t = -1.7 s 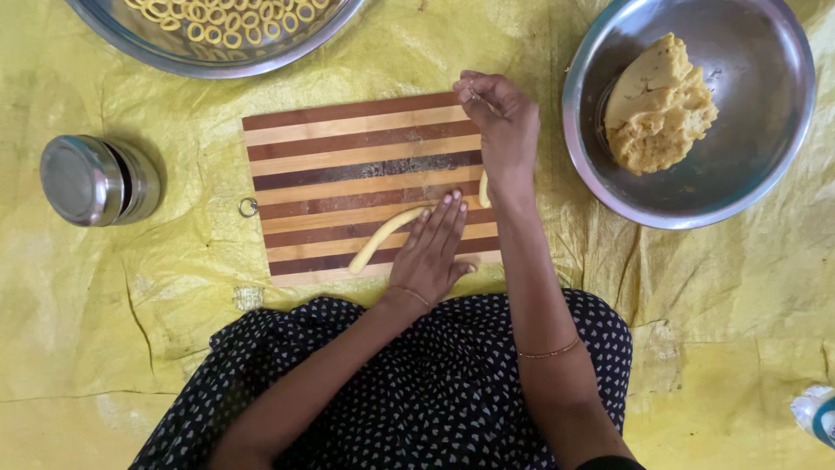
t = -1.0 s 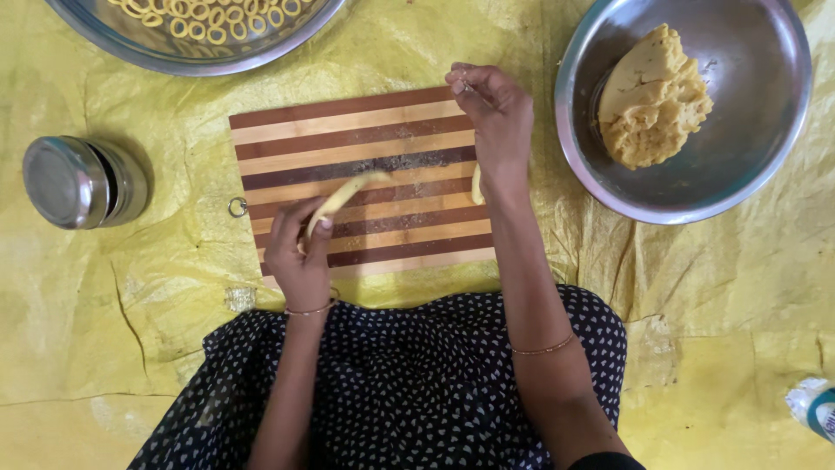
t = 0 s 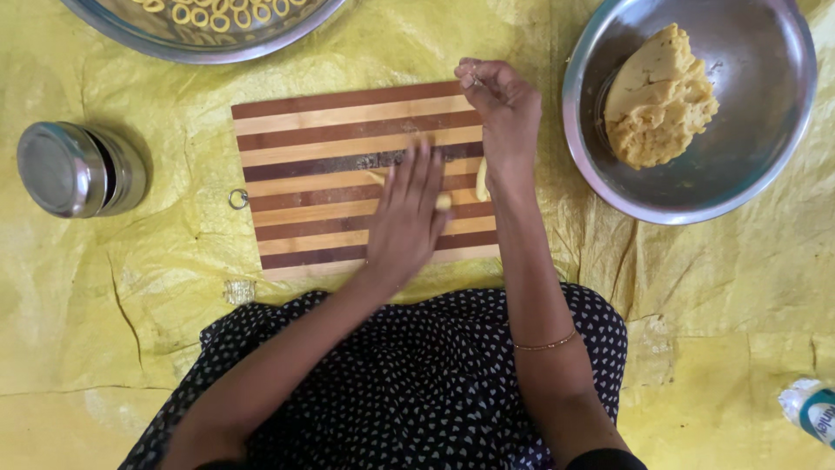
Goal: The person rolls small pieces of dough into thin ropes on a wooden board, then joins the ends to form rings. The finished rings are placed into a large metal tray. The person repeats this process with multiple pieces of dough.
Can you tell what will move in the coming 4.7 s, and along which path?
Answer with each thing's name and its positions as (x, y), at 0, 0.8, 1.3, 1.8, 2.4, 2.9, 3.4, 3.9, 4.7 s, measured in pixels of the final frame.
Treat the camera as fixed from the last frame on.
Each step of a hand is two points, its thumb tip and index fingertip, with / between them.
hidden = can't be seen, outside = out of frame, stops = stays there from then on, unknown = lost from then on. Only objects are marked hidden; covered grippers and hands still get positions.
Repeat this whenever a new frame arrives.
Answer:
yellow dough rope: (412, 192) (411, 136) (395, 204) (402, 180) (337, 197) (323, 197) (309, 164) (341, 213) (339, 153)
left hand: (457, 210)/(435, 155) (462, 92)/(419, 32) (449, 213)/(405, 154) (450, 180)/(426, 120) (323, 203)/(321, 189) (388, 165)/(327, 123) (359, 77)/(298, 36) (405, 193)/(344, 158) (370, 100)/(304, 68)

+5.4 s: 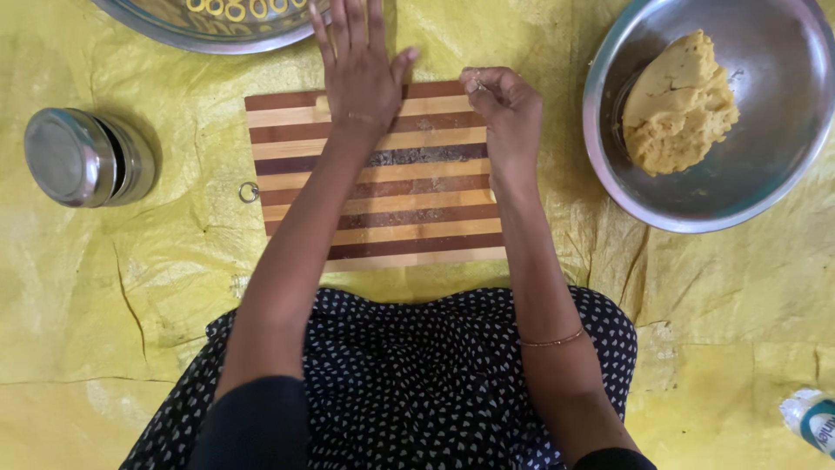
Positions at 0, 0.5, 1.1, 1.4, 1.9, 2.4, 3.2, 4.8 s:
yellow dough rope: (354, 106) (371, 208) (372, 114) (380, 192) (384, 109) (387, 203) (393, 198) (386, 206)
left hand: (419, 42)/outside (427, 279)/(387, 215) (442, 71)/(391, 16) (443, 249)/(400, 189) (463, 58)/outside (442, 266)/(420, 203) (427, 194)/(394, 130) (286, 140)/(278, 122)
right hand: (470, 85)/(466, 76) (470, 80)/(464, 74) (471, 84)/(466, 75) (470, 85)/(464, 76) (469, 86)/(464, 82) (471, 86)/(465, 75) (474, 86)/(468, 75) (391, 155)/(377, 138)

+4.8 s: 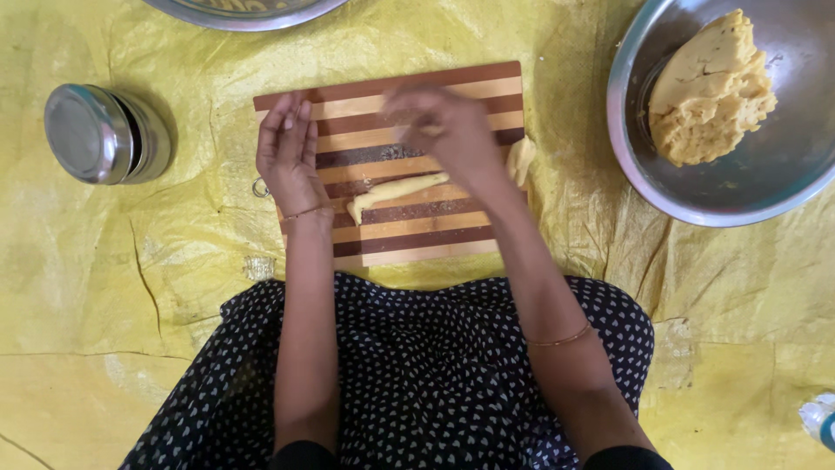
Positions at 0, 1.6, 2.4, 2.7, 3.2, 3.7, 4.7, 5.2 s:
yellow dough rope: (398, 189) (398, 189) (407, 164) (398, 176) (401, 166) (406, 135) (414, 145) (411, 222)
striped wooden cutting board: (395, 170) (395, 170) (395, 170) (395, 170) (409, 147) stops
left hand: (296, 118)/(288, 99) (363, 7)/outside (366, 163)/(374, 147) (394, 216)/(368, 165) (384, 197)/(376, 159) (427, 84)/(377, 28) (482, 51)/outside (464, 227)/(424, 170)
right hand: (404, 134)/(390, 116) (387, 150)/(384, 105) (470, 66)/(462, 56) (471, 63)/(464, 54) (470, 69)/(463, 60) (472, 72)/(466, 66) (492, 57)/(487, 48) (504, 52)/(498, 45)

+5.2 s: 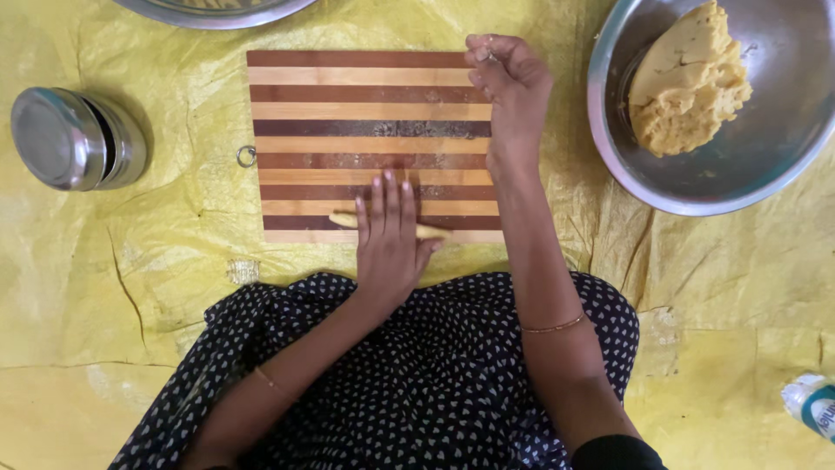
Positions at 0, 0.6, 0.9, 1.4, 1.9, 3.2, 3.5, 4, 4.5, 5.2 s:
yellow dough rope: (390, 226) (390, 147) (398, 224) (396, 141) (394, 194) (394, 153) (384, 203) (384, 151) (380, 198) (381, 214)
left hand: (444, 230)/(403, 173) (426, 36)/outside (443, 215)/(393, 175) (440, 32)/outside (435, 150)/(381, 113) (438, 67)/(380, 23) (400, 175)/(355, 138) (348, 32)/outside (365, 136)/(299, 98) (367, 183)/(314, 148)

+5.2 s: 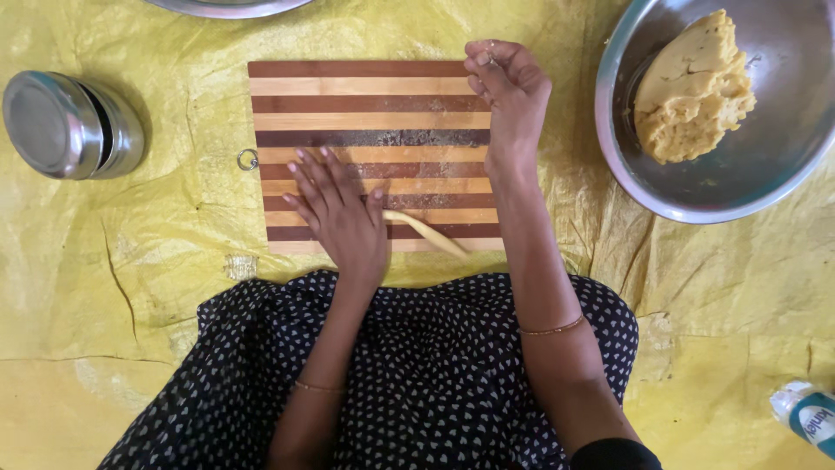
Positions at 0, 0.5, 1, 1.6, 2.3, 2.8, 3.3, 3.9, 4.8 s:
yellow dough rope: (389, 214) (397, 151) (402, 174) (401, 216) (392, 166) (394, 170) (396, 195) (398, 202) (385, 165)
left hand: (375, 183)/(322, 146) (379, 43)/outside (401, 90)/(340, 47) (387, 170)/(335, 131) (337, 97)/(271, 50) (332, 43)/(272, 7) (355, 137)/(292, 97) (356, 168)/(301, 127) (391, 132)/(319, 95)

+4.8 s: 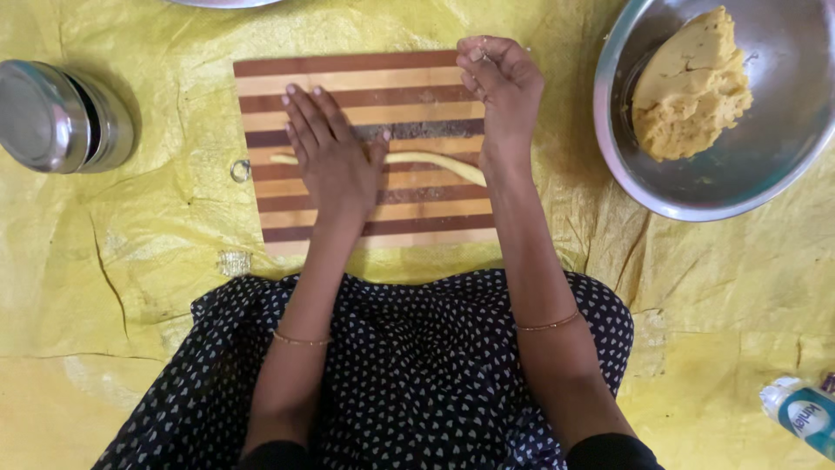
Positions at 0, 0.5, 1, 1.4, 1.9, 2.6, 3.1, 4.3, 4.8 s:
yellow dough rope: (381, 158) (379, 152) (380, 161) (386, 178) (381, 143) (381, 175) (385, 184) (384, 180) (386, 173)
striped wooden cutting board: (377, 153) (375, 145) (378, 142) (382, 145) (381, 136) (382, 135) (384, 142) (378, 140) (383, 136)
left hand: (386, 124)/(313, 86) (400, 76)/(341, 32) (406, 101)/(343, 57) (422, 138)/(361, 90) (405, 67)/(339, 28) (261, 86)/(189, 50) (288, 130)/(226, 90) (331, 165)/(283, 109) (337, 197)/(300, 138)

